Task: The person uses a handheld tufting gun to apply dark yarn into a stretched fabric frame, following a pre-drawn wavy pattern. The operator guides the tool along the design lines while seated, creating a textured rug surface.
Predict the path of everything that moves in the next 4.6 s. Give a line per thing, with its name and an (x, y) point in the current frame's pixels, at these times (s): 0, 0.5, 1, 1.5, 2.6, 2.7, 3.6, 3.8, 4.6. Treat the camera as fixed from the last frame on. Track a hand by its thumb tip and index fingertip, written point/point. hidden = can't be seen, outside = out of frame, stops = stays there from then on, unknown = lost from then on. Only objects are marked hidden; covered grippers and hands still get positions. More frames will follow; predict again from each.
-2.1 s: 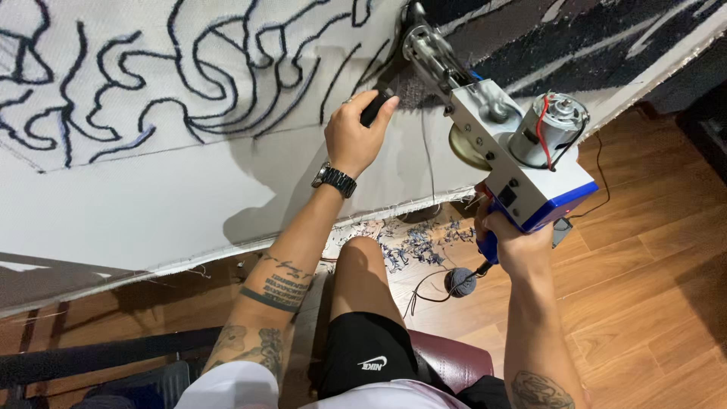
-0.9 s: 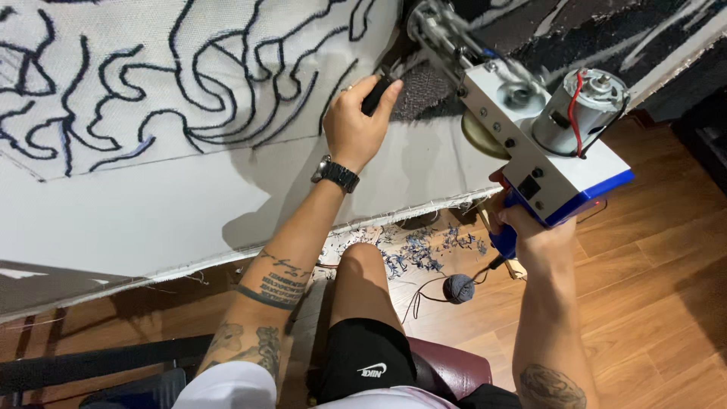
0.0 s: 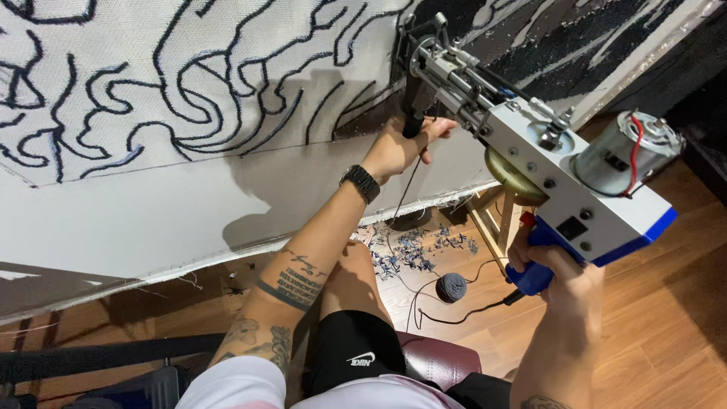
white and blue tufting gun: (548, 165) (545, 196) (516, 198) (503, 177) (467, 156) (468, 153) (485, 137) (486, 135) (496, 122)
left hand: (445, 125)/(456, 128) (450, 163)/(448, 173) (426, 176)/(425, 179) (426, 168)/(425, 174) (371, 124)/(362, 122) (373, 123)/(361, 120) (373, 101)/(370, 105) (376, 99)/(369, 104) (376, 77)/(370, 83)
right hand: (533, 250)/(531, 210) (536, 288)/(537, 247) (505, 278)/(499, 259) (491, 263)/(492, 254) (452, 228)/(443, 218) (454, 228)/(444, 219) (464, 213)/(458, 194) (466, 211)/(459, 190) (471, 201)/(463, 178)

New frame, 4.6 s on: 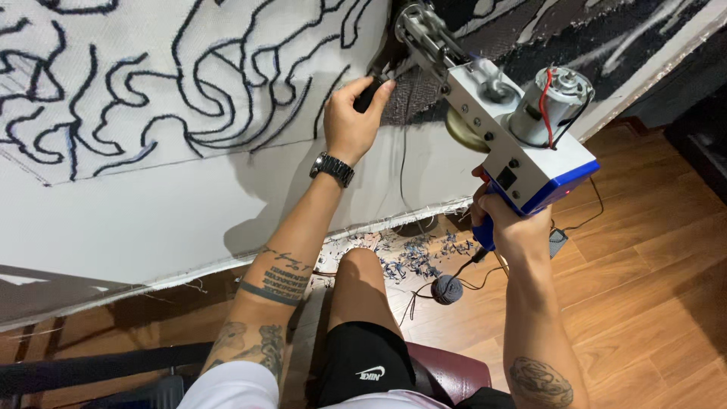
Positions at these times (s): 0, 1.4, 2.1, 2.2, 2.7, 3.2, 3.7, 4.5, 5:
white and blue tufting gun: (505, 123) (539, 218) (492, 217) (489, 215) (483, 205) (471, 181) (460, 169) (467, 160) (474, 149)
left hand: (386, 80)/(380, 87) (435, 169)/(434, 167) (415, 174)/(386, 179) (412, 176)/(388, 172) (409, 176)/(388, 159) (394, 153)/(378, 142) (369, 131)/(358, 119) (373, 123)/(361, 112) (375, 112)/(363, 100)
right hand: (481, 201)/(472, 178) (519, 289)/(507, 259) (465, 281)/(467, 279) (466, 278)/(466, 269) (459, 272)/(459, 277) (451, 249)/(449, 255) (442, 230)/(434, 243) (450, 231)/(441, 225) (454, 225)/(445, 204)

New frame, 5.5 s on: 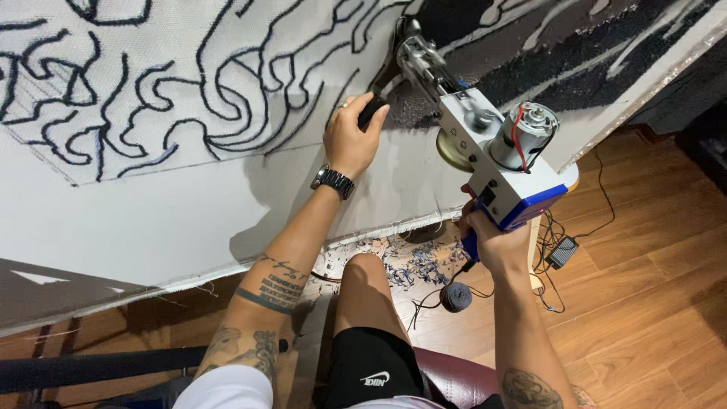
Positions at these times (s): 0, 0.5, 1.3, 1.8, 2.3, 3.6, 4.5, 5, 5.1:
white and blue tufting gun: (488, 140) (501, 123) (554, 184) (543, 206) (527, 198) (490, 167) (479, 165) stops
left hand: (386, 107)/(373, 96) (392, 89)/(376, 77) (469, 147)/(468, 150) (453, 173)/(451, 175) (448, 166)/(449, 163) (410, 152)/(402, 149) (381, 136)/(372, 128) (379, 132)/(368, 121) (379, 131)/(369, 119)
right hand: (468, 218)/(460, 193) (478, 205)/(469, 183) (546, 272)/(533, 235) (534, 289)/(525, 260) (516, 279)/(511, 263) (476, 241)/(478, 249) (461, 226)/(451, 213) stops

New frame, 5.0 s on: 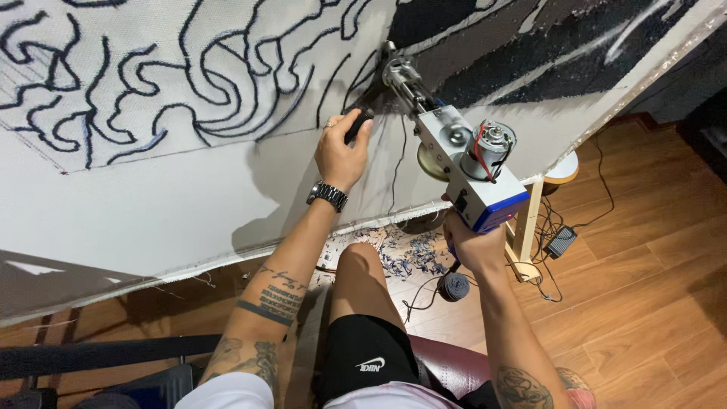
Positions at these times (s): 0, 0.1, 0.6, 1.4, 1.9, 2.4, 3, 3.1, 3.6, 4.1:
white and blue tufting gun: (463, 156) (464, 154) (472, 139) (488, 120) (499, 114) (546, 170) (539, 201) (534, 199) (514, 202) (507, 196)
left hand: (369, 124)/(358, 113) (369, 123)/(359, 111) (371, 113)/(360, 100) (377, 92)/(365, 78) (380, 84)/(369, 72) (457, 129)/(457, 122) (439, 180)/(442, 187) (434, 182)/(437, 189) (425, 169)/(431, 171) (429, 161)/(429, 177)
right hand: (451, 219)/(440, 201) (452, 219)/(441, 202) (456, 217)/(445, 196) (467, 198)/(458, 176) (474, 191)/(468, 185) (527, 254)/(524, 238) (525, 285)/(520, 260) (522, 282)/(516, 258) (494, 278)/(493, 272) (489, 269)/(486, 274)

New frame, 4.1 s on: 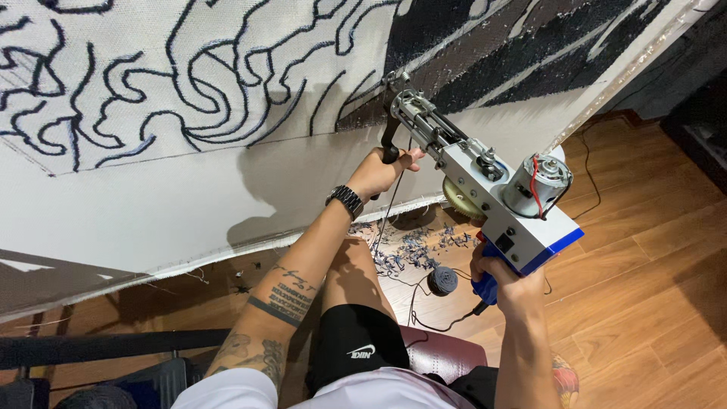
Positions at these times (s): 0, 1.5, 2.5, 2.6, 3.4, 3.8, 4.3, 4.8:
white and blue tufting gun: (495, 186) (498, 181) (460, 149) (447, 149) (453, 149) (456, 143) (465, 131) (472, 122)
left hand: (420, 152)/(420, 168) (414, 157)/(415, 167) (368, 127)/(355, 121) (365, 126)/(352, 120) (364, 122)/(350, 113) (362, 116)/(348, 109) (364, 111)/(351, 102) (366, 102)/(352, 94)
right hand: (477, 257)/(474, 262) (485, 260)/(486, 260) (440, 207)/(439, 210) (438, 208)/(442, 204) (436, 213)/(425, 199) (441, 208)/(430, 195) (443, 203)/(434, 197) (450, 201)/(440, 185)

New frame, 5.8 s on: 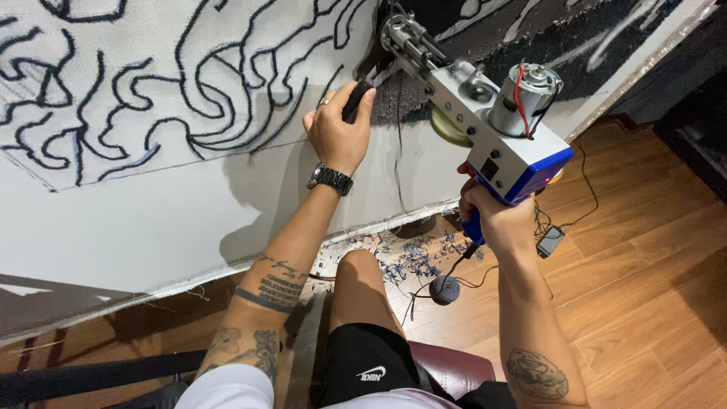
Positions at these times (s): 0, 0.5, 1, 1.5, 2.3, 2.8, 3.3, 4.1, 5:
white and blue tufting gun: (488, 114) (500, 100) (520, 121) (564, 180) (525, 201) (508, 186) (496, 177) (505, 190) (471, 164)
left hand: (371, 93)/(356, 85) (376, 79)/(362, 73) (407, 104)/(384, 87) (458, 138)/(461, 143) (435, 186)/(433, 191) (422, 174)/(425, 184) (416, 173)/(419, 172) (415, 177)/(415, 175) (381, 148)/(375, 149)
right hand: (467, 195)/(456, 175) (481, 186)/(473, 165) (494, 201)/(491, 184) (547, 266)/(536, 241) (517, 282)/(511, 261) (501, 270)/(499, 251) (487, 256)/(487, 258) (497, 269)/(497, 261) (450, 235)/(449, 251)

